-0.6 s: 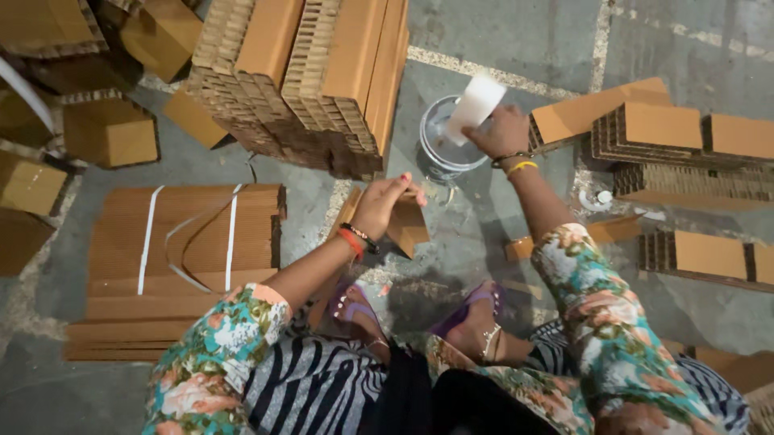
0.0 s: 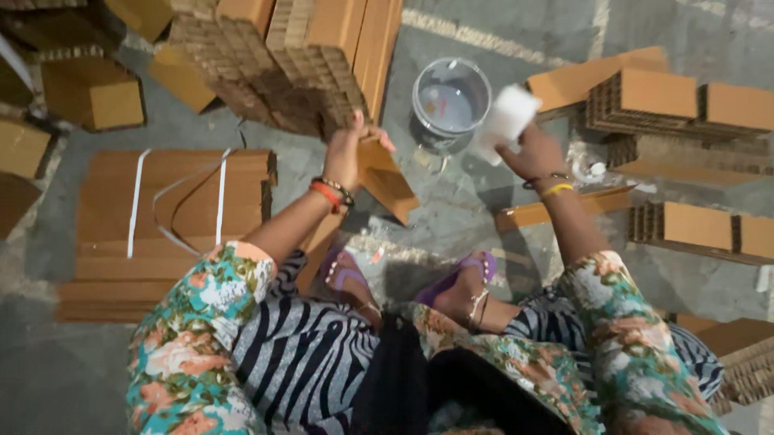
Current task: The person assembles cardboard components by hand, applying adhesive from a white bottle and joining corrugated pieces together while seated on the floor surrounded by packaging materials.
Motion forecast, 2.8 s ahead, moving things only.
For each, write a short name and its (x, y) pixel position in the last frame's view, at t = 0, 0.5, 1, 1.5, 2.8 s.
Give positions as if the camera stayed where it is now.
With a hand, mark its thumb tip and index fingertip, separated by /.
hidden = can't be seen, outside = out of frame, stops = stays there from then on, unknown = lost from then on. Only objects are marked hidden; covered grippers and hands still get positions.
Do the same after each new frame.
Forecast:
white foam block: (507, 121) (447, 178) (443, 185) (424, 138) (416, 201)
brown cardboard angle strip: (385, 179) (385, 162) (375, 163) (362, 151) (333, 214)
left hand: (354, 113)/(383, 144) (369, 108)/(385, 136) (324, 109)/(341, 130) (348, 116)/(360, 130) (260, 212)/(275, 216)
right hand: (499, 148)/(518, 131) (423, 197)/(427, 186) (425, 206)/(440, 201) (395, 169)/(397, 163) (395, 212)/(405, 203)

